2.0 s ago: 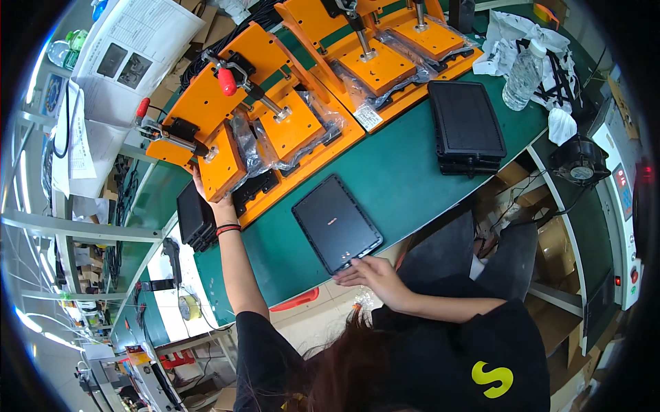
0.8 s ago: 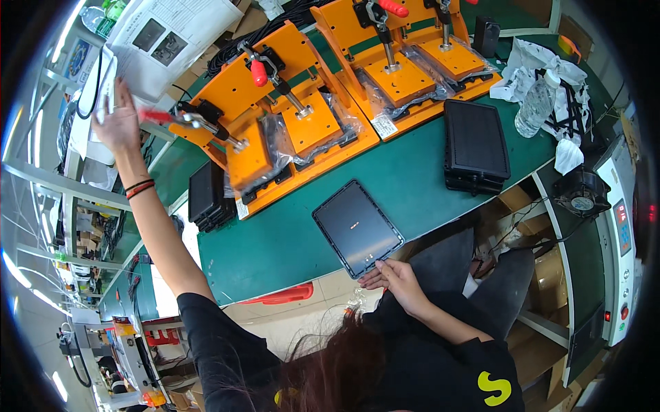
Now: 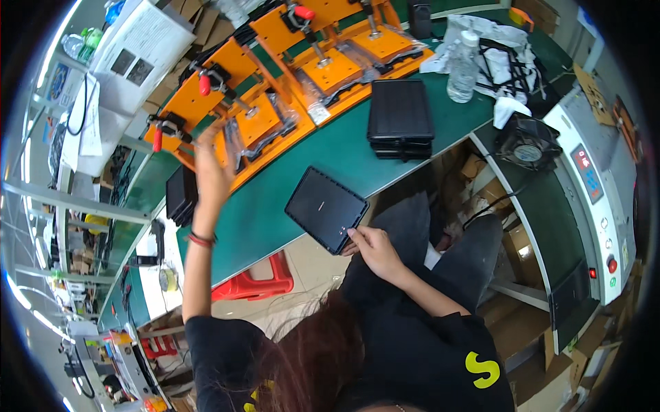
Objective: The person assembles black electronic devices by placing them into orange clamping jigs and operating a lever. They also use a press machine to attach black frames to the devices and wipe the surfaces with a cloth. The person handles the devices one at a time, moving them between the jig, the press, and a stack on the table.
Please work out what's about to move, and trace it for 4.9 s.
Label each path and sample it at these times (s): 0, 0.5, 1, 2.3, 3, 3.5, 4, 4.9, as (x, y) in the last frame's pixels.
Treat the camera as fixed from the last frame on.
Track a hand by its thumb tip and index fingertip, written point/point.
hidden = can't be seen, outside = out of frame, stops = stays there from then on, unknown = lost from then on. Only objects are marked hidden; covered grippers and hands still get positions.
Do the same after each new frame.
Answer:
black tablet back cover: (326, 209) (379, 156) (404, 94) (347, 57) (401, 82) (405, 97) (409, 108) hidden
left hand: (227, 148)/(214, 127) (310, 97)/(337, 86) (417, 49)/(418, 51) (197, 84)/(209, 22) (410, 9)/(414, 37) (421, 44)/(420, 57) (421, 56)/(415, 61) (554, 274)/(570, 272)
right hand: (349, 231)/(347, 242) (401, 217)/(406, 205) (398, 133)/(397, 153) (445, 159)/(441, 155) (386, 134)/(385, 149) (392, 130)/(389, 151) (395, 139)/(396, 165) outside

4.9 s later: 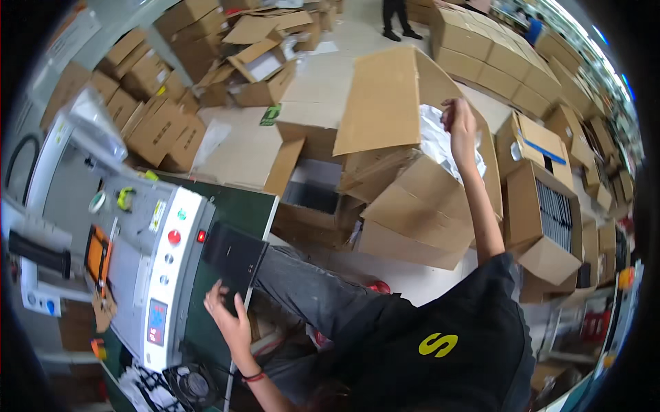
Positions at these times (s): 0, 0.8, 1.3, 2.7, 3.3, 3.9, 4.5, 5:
black rectangular plastic frame: (98, 257) (98, 257) (103, 262) (98, 271) outside outside (201, 360) (262, 338)
black rectangular plastic frame: hidden hidden hidden (111, 250) (102, 284) (106, 284) (101, 278) (101, 278)
left hand: (237, 297)/(221, 283) (105, 286)/(97, 297) (83, 271)/(88, 298) (88, 291)/(93, 289) outside outside (201, 401)/(199, 379) (245, 377)/(280, 335)
right hand: (452, 104)/(439, 112) (422, 140)/(421, 137) (436, 138)/(434, 130) (124, 210)/(130, 215) (115, 280)/(116, 276) (122, 281)/(116, 263) (195, 266)/(175, 242) (244, 291)/(190, 316)

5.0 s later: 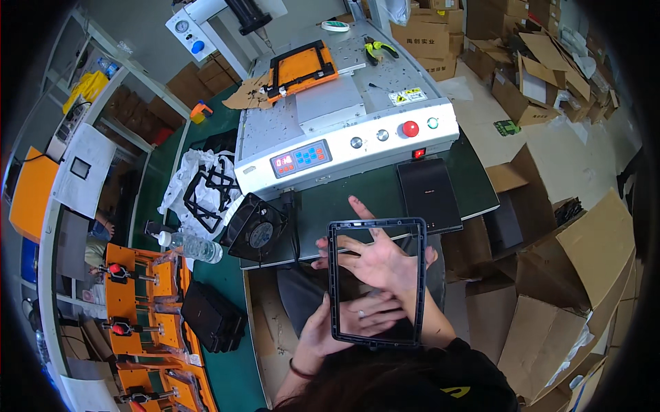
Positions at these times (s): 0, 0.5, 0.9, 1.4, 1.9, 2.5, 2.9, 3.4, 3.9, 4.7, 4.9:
black rectangular plastic frame: (376, 282) (368, 315) (332, 305) (322, 266) (326, 255) (349, 212) (357, 203) (337, 222) (337, 254) (337, 263) (330, 270)
thin black panel with logo: (429, 196) (429, 196) (427, 196) (444, 201) (405, 202) (440, 188) (454, 190) (444, 188) (337, 252) (336, 262) (327, 269)
left hand: (323, 292)/(386, 295) (342, 303)/(421, 288) (274, 312)/(362, 262) (276, 272)/(339, 230) (292, 264)/(332, 220) (328, 219)/(351, 175) (326, 206)/(370, 165) (306, 236)/(346, 180) (298, 273)/(344, 210) (301, 290)/(357, 222) (292, 304)/(341, 224)
right hand: (442, 250)/(351, 196) (425, 256)/(379, 215) (415, 228)/(448, 199) (466, 246)/(453, 216) (414, 252)/(428, 211) (445, 229)/(462, 199) (456, 228)/(467, 205) (444, 249)/(460, 207) (357, 313)/(367, 264) (353, 306)/(345, 273) (351, 310)/(338, 280)

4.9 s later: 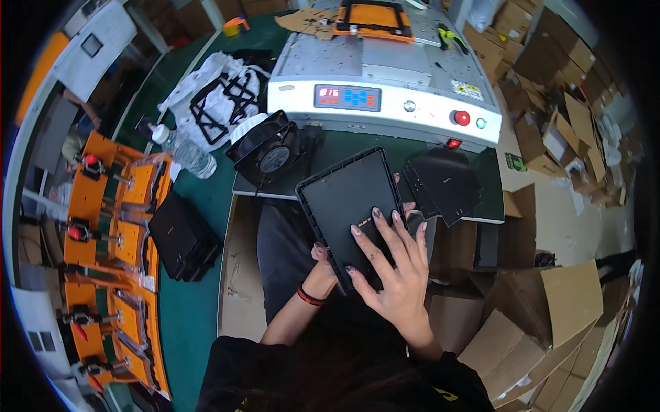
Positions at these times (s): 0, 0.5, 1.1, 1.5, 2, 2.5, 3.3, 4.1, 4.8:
black tablet back cover: (180, 235) (180, 235) (180, 235) (180, 235) (180, 235) (180, 235) (192, 221) (173, 231) (173, 231)
black tablet back cover: hidden hidden hidden hidden (132, 209) (147, 183) (150, 189) (150, 189) (157, 171)
black rectangular plastic frame: (353, 218) (258, 263) (159, 220) (143, 199) (144, 191) (154, 232) (205, 225) (223, 222) (221, 233)
thin black panel with logo: (354, 216) (257, 261) (159, 220) (143, 199) (144, 191) (154, 232) (205, 225) (223, 222) (221, 233)
red-handled clamp lever: (91, 161) (91, 161) (91, 161) (88, 140) (76, 148) (65, 156) stops
left hand: (305, 244)/(376, 175) (255, 301)/(273, 232) (117, 249)/(130, 211) (89, 137)/(85, 118) (60, 131)/(55, 131) (163, 193)/(161, 191) (191, 183)/(182, 174) (175, 188)/(172, 181) (162, 175)/(162, 176)
right hand: (355, 269)/(358, 231) (287, 293)/(263, 248) (215, 237)/(203, 225) (178, 199)/(174, 198) (165, 185)/(165, 188) (195, 250)/(189, 243) (255, 245)/(245, 239) (270, 236)/(260, 232) (267, 252)/(256, 249)

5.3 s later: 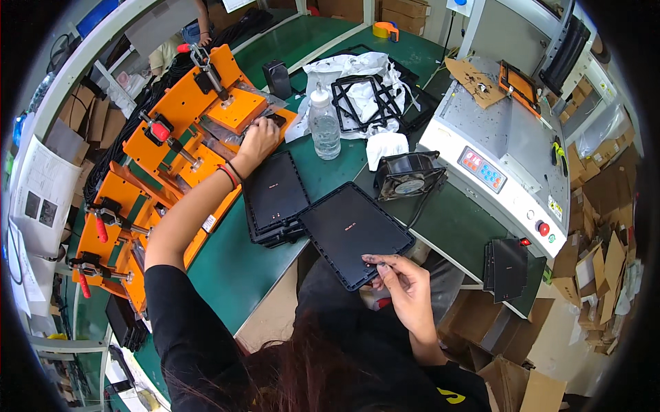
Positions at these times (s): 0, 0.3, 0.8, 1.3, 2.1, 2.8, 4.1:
black tablet back cover: (266, 123) (264, 123) (187, 235) (219, 295) (220, 289) stops
black rectangular plastic frame: (356, 235) (356, 229) (273, 147) (260, 136) (258, 131) (245, 139) hidden
thin black panel with logo: (356, 235) (356, 229) (273, 147) (260, 136) (258, 131) (245, 139) hidden
left hand: (268, 133)/(266, 127) (265, 136)/(268, 127) (183, 280)/(183, 266) (249, 331)/(253, 318) (302, 243)/(293, 215) (287, 260)/(280, 236) (261, 278)/(249, 264)
right hand: (382, 267)/(370, 260) (382, 261)/(369, 252) (286, 151)/(279, 154) (272, 132)/(266, 135) (269, 128)/(266, 129) (260, 120)/(254, 121) (205, 20)/(213, 17)

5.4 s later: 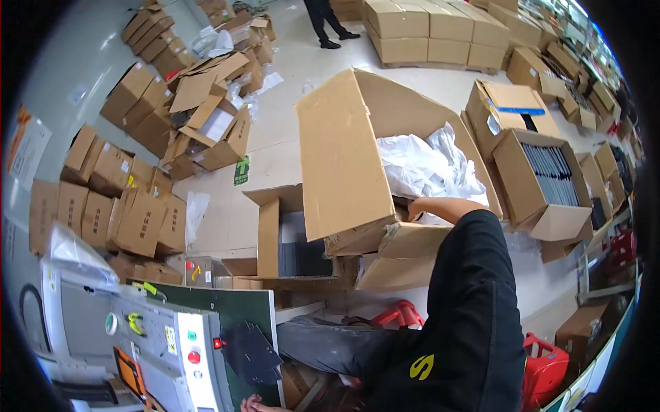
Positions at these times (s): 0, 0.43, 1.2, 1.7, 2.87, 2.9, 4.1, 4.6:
black rectangular plastic frame: (132, 376) (132, 376) (132, 376) (132, 376) (143, 377) (143, 377) outside outside
black rectangular plastic frame: hidden (400, 193) (341, 227) outside (187, 340) (184, 344) (152, 399) (152, 397)
left hand: (249, 404)/(245, 399) (254, 388)/(251, 383) (304, 403)/(273, 366) outside (138, 368)/(136, 396) (138, 368)/(136, 395) unknown
right hand: (400, 223)/(407, 220) (402, 201)/(408, 203) (387, 286)/(389, 287) outside (232, 349)/(222, 347) (228, 351)/(218, 350) (166, 399)/(166, 397) (163, 400)/(165, 395)

